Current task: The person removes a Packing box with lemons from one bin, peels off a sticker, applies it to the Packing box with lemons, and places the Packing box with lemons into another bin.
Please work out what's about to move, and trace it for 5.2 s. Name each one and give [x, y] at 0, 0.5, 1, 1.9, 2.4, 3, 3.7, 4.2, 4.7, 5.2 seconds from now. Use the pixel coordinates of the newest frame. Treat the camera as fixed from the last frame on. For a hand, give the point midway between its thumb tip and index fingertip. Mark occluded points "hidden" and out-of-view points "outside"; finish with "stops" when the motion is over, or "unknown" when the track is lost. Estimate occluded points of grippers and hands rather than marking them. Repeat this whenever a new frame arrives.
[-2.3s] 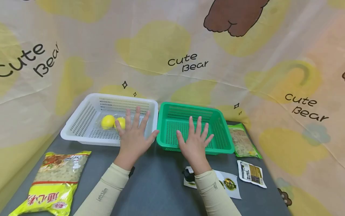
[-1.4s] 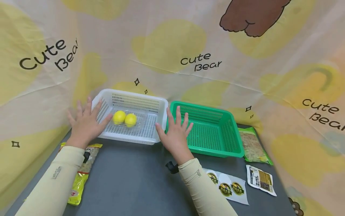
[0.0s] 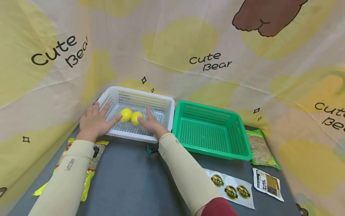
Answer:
clear plastic box with lemons: [135, 118] [139, 115] [141, 115] [144, 108] [147, 104] [169, 125] [166, 164] [164, 165] [162, 165] [162, 161]
right hand: [140, 112] [146, 108] [149, 108] [154, 106] [160, 104] [183, 126] [182, 165] [177, 166] [175, 165] [174, 163]

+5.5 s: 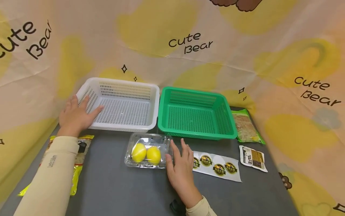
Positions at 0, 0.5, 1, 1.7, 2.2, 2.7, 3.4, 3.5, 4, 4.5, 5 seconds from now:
round black and gold sticker: [195, 163] [195, 163] [195, 163] [194, 162] [196, 162] [203, 157] [195, 149] [188, 148] [157, 147] [153, 146] [153, 146]
left hand: [91, 100] [90, 98] [196, 186] [192, 185] [191, 185] unknown
right hand: [169, 147] [200, 156] [196, 157] [196, 161] [199, 162] [205, 160] [197, 150] [190, 149] [159, 145] [155, 144] [155, 144]

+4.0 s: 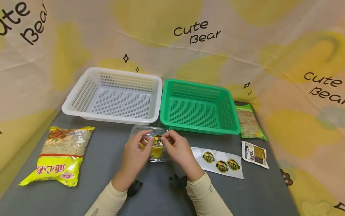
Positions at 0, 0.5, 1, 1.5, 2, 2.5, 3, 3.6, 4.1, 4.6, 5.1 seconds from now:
left hand: [150, 136] [147, 135] [147, 135] [147, 136] [146, 136] [144, 133] [143, 132] stops
right hand: [159, 140] [155, 139] [155, 139] [155, 137] [152, 140] stops

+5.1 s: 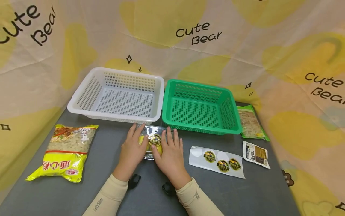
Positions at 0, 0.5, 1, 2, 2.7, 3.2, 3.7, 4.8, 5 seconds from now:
right hand: [155, 139] [158, 139] [153, 141] [167, 139] [210, 138] [251, 123] [230, 109] [227, 110] unknown

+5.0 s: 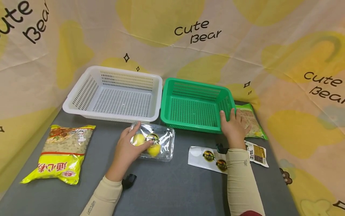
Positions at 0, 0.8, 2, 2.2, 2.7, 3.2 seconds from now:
clear plastic box with lemons: [152, 142] [158, 146] [196, 102] [196, 104] [192, 108] [192, 111]
round black and gold sticker: [152, 140] [158, 144] [196, 99] [196, 101] [194, 105] [194, 108]
left hand: [144, 131] [148, 135] [189, 90] [189, 93] [187, 97] unknown

